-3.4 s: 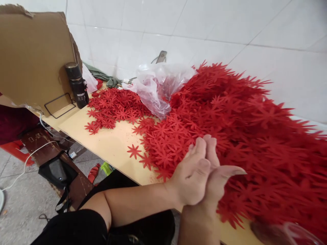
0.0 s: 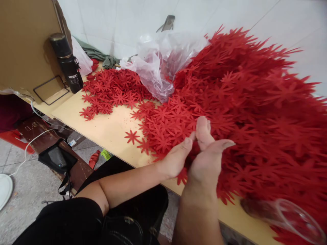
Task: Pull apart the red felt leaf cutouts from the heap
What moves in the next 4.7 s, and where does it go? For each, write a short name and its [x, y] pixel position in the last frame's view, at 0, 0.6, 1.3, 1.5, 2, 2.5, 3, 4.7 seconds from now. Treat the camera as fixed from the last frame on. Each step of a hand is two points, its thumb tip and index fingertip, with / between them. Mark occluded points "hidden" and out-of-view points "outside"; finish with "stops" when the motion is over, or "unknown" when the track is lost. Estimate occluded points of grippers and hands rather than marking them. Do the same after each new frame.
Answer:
stack of red felt leaf cutouts: hidden hidden hidden [187, 148] [185, 144] [183, 140] [197, 146] [185, 141]
left hand: [189, 137]/[204, 130] [199, 138]/[207, 127] [171, 121]/[191, 117] [185, 131]/[203, 127] [182, 130]/[206, 125] [180, 132]/[186, 132] [190, 148]/[192, 138] [192, 136]/[181, 133]
right hand: [222, 144]/[201, 120] [230, 151]/[218, 118] [171, 157]/[181, 128] [199, 136]/[205, 110] [193, 135]/[198, 112] [201, 142]/[193, 130] [194, 148]/[196, 146] [284, 202]/[299, 214]

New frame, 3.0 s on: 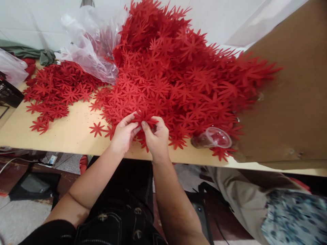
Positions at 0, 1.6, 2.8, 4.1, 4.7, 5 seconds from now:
stack of red felt leaf cutouts: [144, 119] [133, 119] [137, 124] [118, 120] [126, 120] [124, 119]
left hand: [140, 123]/[138, 114] [135, 113]/[129, 114] [139, 123]/[138, 124] [124, 118]/[120, 117] [127, 121]/[124, 120] [126, 121]/[123, 120]
right hand: [143, 122]/[145, 119] [206, 132]/[216, 135] [143, 125]/[146, 113] [162, 114]/[165, 115] [142, 107]/[147, 101] [124, 122]/[127, 115]

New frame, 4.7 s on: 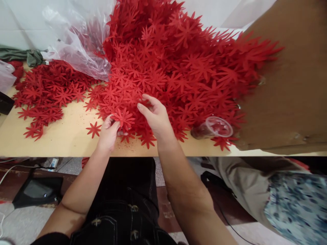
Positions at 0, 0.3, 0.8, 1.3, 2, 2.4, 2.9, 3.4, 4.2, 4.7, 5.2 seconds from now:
stack of red felt leaf cutouts: [122, 119] [120, 118] [123, 121] [127, 122] [133, 124] [127, 124] [125, 124] [125, 125] stops
left hand: [123, 120]/[120, 118] [122, 119]/[119, 119] [122, 120]/[118, 118] [128, 122]/[123, 119] [133, 126]/[133, 122] [127, 124]/[126, 120] [129, 121]/[124, 122] [130, 120]/[124, 123] [131, 123]/[125, 125] stops
right hand: [138, 104]/[142, 97] [120, 121]/[123, 114] [151, 98]/[155, 87] [147, 111]/[143, 105] [140, 114]/[139, 115] [148, 103]/[147, 115] [148, 100]/[150, 104] [151, 97]/[152, 98] [159, 92]/[157, 102] [161, 91]/[158, 97] [155, 91]/[155, 93]

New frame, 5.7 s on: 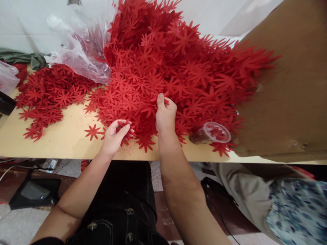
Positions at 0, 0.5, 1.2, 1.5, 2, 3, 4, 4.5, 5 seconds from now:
stack of red felt leaf cutouts: [126, 129] [126, 129] [137, 106] [133, 99] [130, 101] [129, 98] [121, 97] [114, 100] [114, 100]
left hand: [130, 125]/[128, 124] [131, 125]/[128, 125] [146, 114]/[133, 103] [135, 103]/[131, 97] [130, 101]/[123, 98] [132, 102]/[126, 98] [119, 101]/[116, 97] [117, 100]/[113, 97] [116, 101]/[112, 98]
right hand: [158, 94]/[156, 103] [163, 91]/[158, 104] [149, 92]/[148, 98] [143, 92]/[140, 96] [141, 92]/[144, 98] [137, 92]/[140, 93] [138, 92]/[142, 95] [144, 82]/[145, 91] unknown

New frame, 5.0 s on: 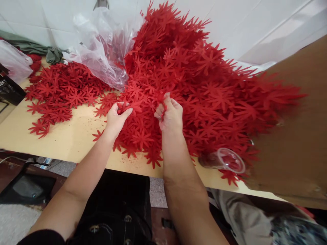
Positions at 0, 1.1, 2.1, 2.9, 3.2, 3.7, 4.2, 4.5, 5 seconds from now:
left hand: [131, 109]/[127, 105] [132, 110]/[128, 106] [130, 109]/[125, 105] [133, 112]/[135, 99] [133, 111]/[133, 106] [129, 108]/[127, 93] [133, 109]/[131, 92] [135, 108]/[129, 91] [134, 108]/[131, 94]

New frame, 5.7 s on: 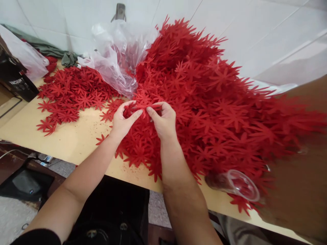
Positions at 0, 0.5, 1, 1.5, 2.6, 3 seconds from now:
left hand: [142, 112]/[136, 103] [141, 105]/[139, 101] [145, 111]/[145, 105] [137, 102]/[135, 96] [139, 104]/[138, 104] [145, 109]/[145, 107]
right hand: [147, 107]/[152, 108] [153, 111]/[155, 111] [148, 113]/[151, 113] [159, 110]/[159, 110] [176, 106]/[178, 101] [152, 111]/[151, 112]

